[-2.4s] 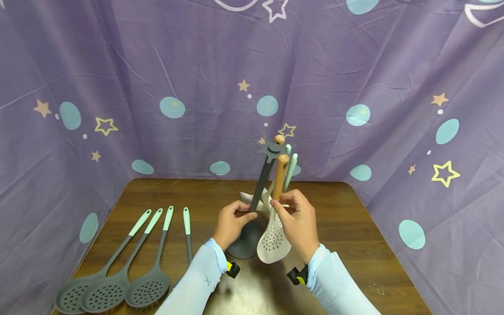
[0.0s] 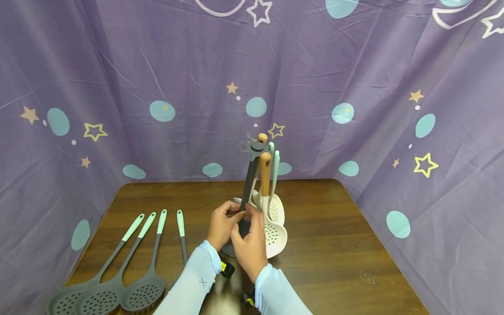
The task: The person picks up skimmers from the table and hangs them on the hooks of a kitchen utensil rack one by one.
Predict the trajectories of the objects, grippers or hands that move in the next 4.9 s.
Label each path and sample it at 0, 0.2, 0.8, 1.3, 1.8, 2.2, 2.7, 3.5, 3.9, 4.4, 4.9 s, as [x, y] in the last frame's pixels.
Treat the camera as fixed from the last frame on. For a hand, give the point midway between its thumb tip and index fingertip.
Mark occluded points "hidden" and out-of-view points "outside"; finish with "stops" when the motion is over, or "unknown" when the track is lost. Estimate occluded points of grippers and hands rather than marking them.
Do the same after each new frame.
gray skimmer with mint handle: [184, 253] [184, 253] [184, 253] [184, 253] [184, 253] [184, 253] [184, 253] [185, 254] [188, 243] [198, 216] [210, 194]
left hand: [249, 211] [250, 211] [248, 211] [238, 211] [201, 202] [178, 202] [187, 217] [188, 236] [195, 227] [204, 192] [214, 168]
right hand: [245, 215] [248, 208] [246, 201] [245, 200] [245, 201] stops

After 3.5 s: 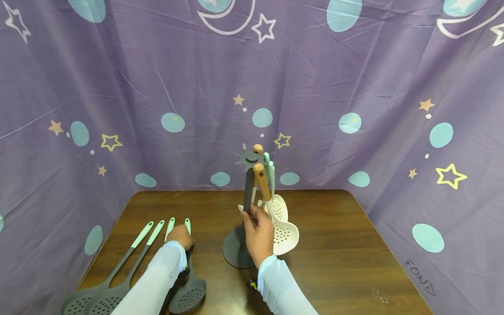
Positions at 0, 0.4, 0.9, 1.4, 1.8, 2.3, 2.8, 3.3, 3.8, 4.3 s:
gray skimmer with mint handle: [191, 261] [193, 250] [203, 223] [214, 201] [220, 192] [226, 185] [230, 183] [233, 183] [235, 185] [236, 191]
left hand: [194, 243] [201, 234] [210, 200] [219, 177] [225, 172] [233, 166] [238, 165] [240, 167] [242, 173] [242, 179]

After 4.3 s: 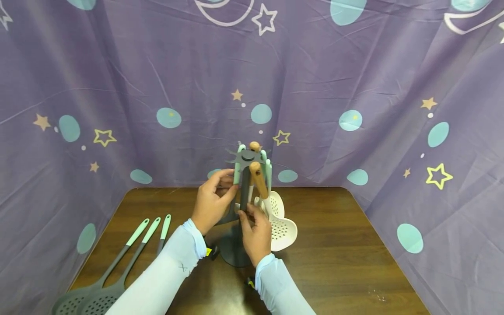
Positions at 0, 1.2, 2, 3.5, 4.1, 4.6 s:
gray skimmer with mint handle: [159, 249] [159, 249] [158, 260] [185, 219] [202, 206] [213, 198]
left hand: [241, 178] [176, 220] [167, 246] [196, 197] [208, 185] [218, 181]

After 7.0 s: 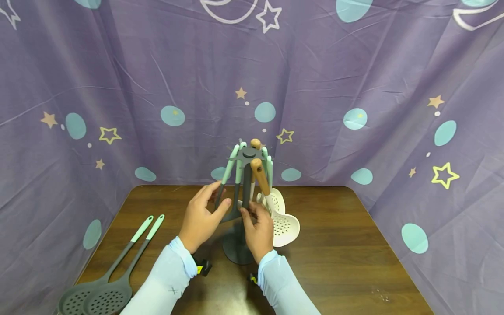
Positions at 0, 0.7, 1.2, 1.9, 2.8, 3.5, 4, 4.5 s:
gray skimmer with mint handle: [135, 261] [135, 261] [135, 261] [135, 261] [134, 259] [154, 235] [163, 220] [173, 216]
left hand: [231, 191] [221, 202] [204, 215] [192, 230] [151, 244] [165, 216] [168, 199] [177, 196]

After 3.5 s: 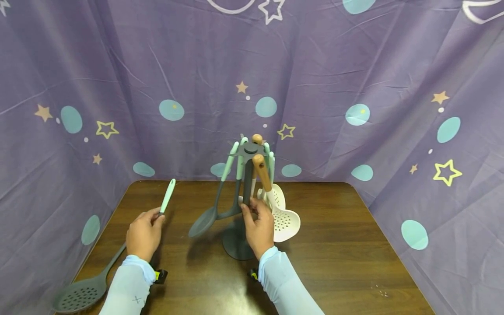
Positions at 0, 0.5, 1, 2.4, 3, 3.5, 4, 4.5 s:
gray skimmer with mint handle: [154, 233] [163, 218] [174, 214] [215, 217] [220, 218] [225, 217] [232, 211] [230, 210]
left hand: [165, 213] [168, 196] [177, 193] [223, 195] [231, 198] [236, 197] stops

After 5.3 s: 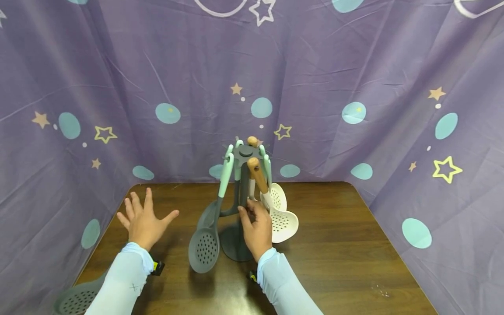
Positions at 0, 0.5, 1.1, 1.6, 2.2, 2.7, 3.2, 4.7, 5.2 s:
gray skimmer with mint handle: [105, 275] [105, 275] [118, 254] [121, 250] [139, 217] [156, 232] [199, 244] [234, 217] [244, 207]
left hand: [165, 200] [139, 222] [131, 240] [138, 237] [158, 203] [181, 210] [219, 218] [243, 204] [246, 199]

